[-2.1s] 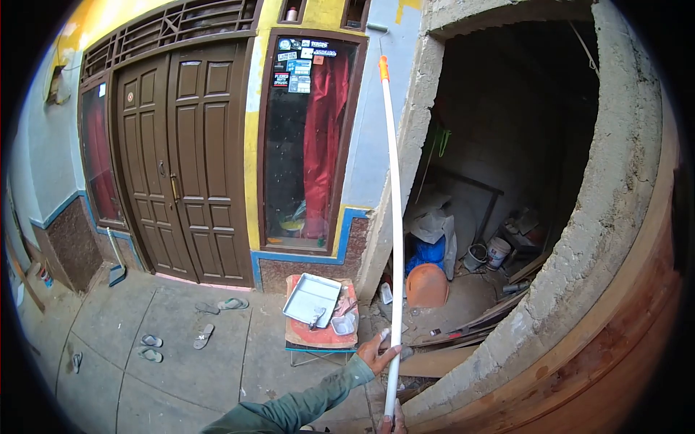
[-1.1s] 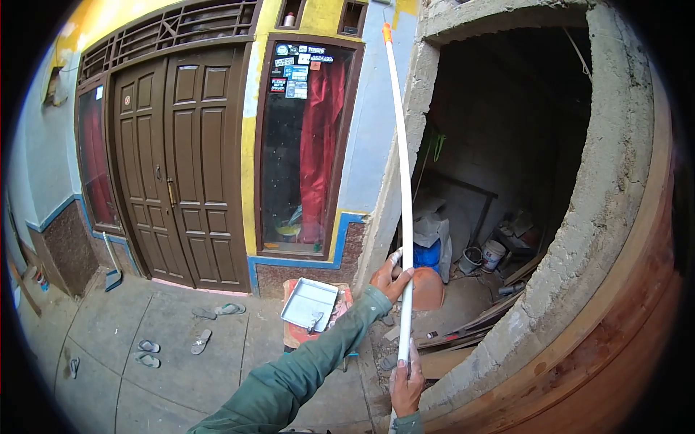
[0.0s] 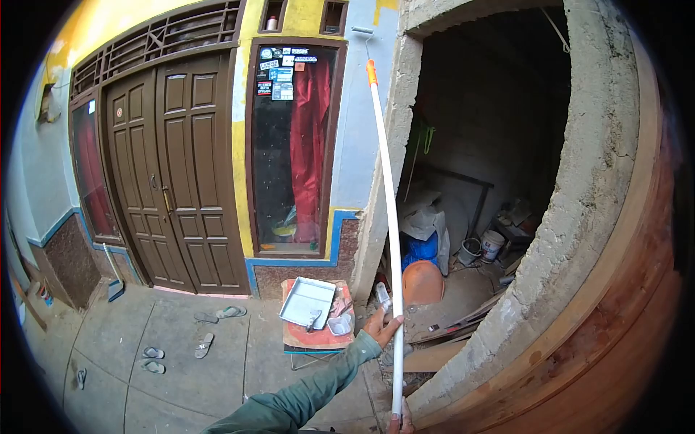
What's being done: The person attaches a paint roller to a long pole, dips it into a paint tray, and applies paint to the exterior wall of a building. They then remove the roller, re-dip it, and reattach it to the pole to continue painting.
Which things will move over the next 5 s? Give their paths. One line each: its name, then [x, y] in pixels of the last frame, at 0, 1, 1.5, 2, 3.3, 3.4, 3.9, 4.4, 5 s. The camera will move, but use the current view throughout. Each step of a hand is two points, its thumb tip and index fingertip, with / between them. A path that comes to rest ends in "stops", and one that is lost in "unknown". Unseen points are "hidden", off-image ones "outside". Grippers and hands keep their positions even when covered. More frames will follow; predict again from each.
paint roller on long white pole: [393, 222] [405, 203] [412, 181] [407, 201] [408, 201] [408, 195] [412, 186] [405, 210] [407, 221]
left hand: [400, 319]/[394, 303] [414, 310]/[404, 293] [423, 304]/[416, 283] [419, 330]/[414, 315] [418, 315]/[412, 299] [418, 304]/[413, 288] [427, 297]/[420, 280] [416, 326]/[410, 311] [415, 341]/[411, 327]
right hand: [399, 416]/[404, 402] [413, 378]/[417, 366] [425, 342]/[430, 327] [416, 368]/[419, 357] [416, 368]/[421, 354] [418, 358]/[424, 343] [427, 350]/[430, 335] [414, 383]/[418, 368] [413, 405]/[416, 391]

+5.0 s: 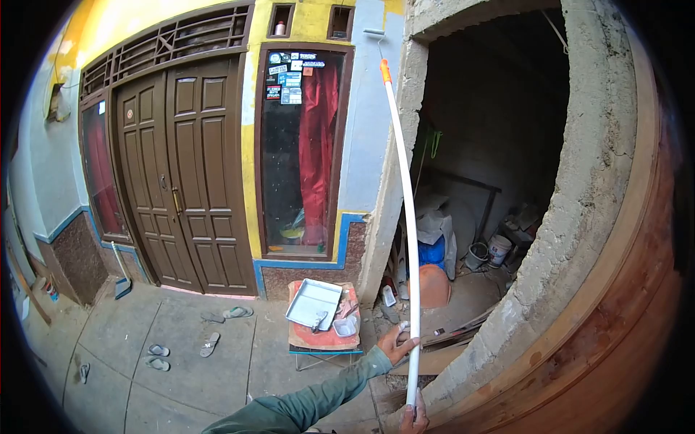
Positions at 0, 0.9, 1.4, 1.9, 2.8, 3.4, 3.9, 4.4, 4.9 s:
paint roller on long white pole: [410, 222] [420, 219] [427, 195] [425, 204] [432, 196] [428, 216] [428, 213] [435, 196] [423, 225]
left hand: [416, 340]/[413, 327] [427, 324]/[422, 310] [434, 311]/[430, 296] [431, 335]/[425, 320] [439, 308]/[435, 293] [435, 343]/[430, 328] [438, 339]/[433, 324] [445, 302]/[437, 283] [432, 324]/[426, 314]
right hand: [413, 404]/[417, 390] [428, 391]/[431, 379] [437, 350]/[440, 337] [434, 367]/[437, 354] [442, 347]/[447, 331] [435, 378]/[438, 365] [437, 374]/[442, 360] [448, 347]/[452, 330] [431, 390]/[435, 376]

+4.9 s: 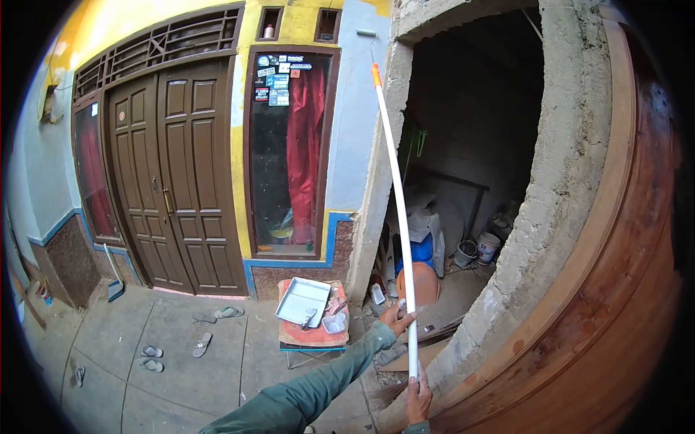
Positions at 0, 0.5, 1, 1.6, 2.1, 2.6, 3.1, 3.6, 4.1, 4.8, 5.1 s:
paint roller on long white pole: [403, 219] [408, 226] [417, 230] [419, 207] [421, 205] [415, 228] [398, 237] [387, 216] [390, 190] [383, 219] [382, 226]
left hand: [414, 314]/[409, 305] [419, 330]/[412, 317] [428, 321]/[422, 309] [430, 300]/[423, 291] [431, 308]/[424, 299] [426, 318]/[422, 313] [408, 341]/[405, 336] [397, 320]/[393, 308] [398, 311]/[394, 297] [393, 311]/[392, 304] [390, 314]/[388, 307]
right hand: [415, 379]/[420, 365] [411, 403]/[421, 398] [428, 394]/[431, 384] [432, 358]/[436, 346] [438, 350]/[443, 334] [424, 389]/[427, 379] [411, 391]/[417, 379] [397, 381]/[403, 369] [400, 334]/[407, 318] [392, 386]/[398, 374] [387, 400]/[393, 397]

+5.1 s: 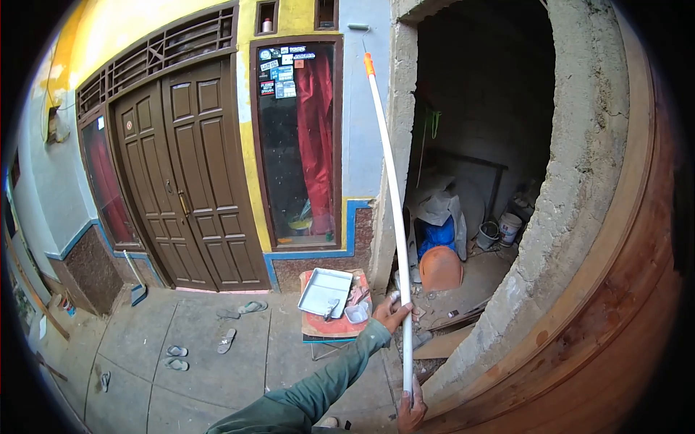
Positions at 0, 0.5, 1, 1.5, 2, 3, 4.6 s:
paint roller on long white pole: [397, 213] [386, 203] [376, 189] [372, 159] [372, 173] [338, 133] [224, 404]
left hand: [409, 305]/[407, 297] [399, 303]/[399, 293] [388, 278]/[389, 273] [380, 220]/[380, 214] [377, 237]/[379, 233] [351, 252]/[360, 258] outside
right hand: [408, 393]/[414, 390] [399, 393]/[408, 402] [387, 374]/[398, 362] [381, 326]/[390, 312] [373, 367]/[383, 360] [372, 398]/[379, 387] [222, 430]/[219, 431]

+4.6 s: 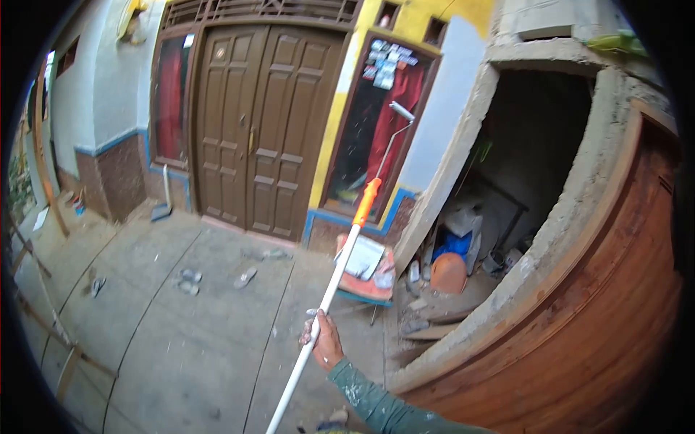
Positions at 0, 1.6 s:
paint roller on long white pole: [330, 293] [332, 320]
left hand: outside [252, 362]/[244, 361]

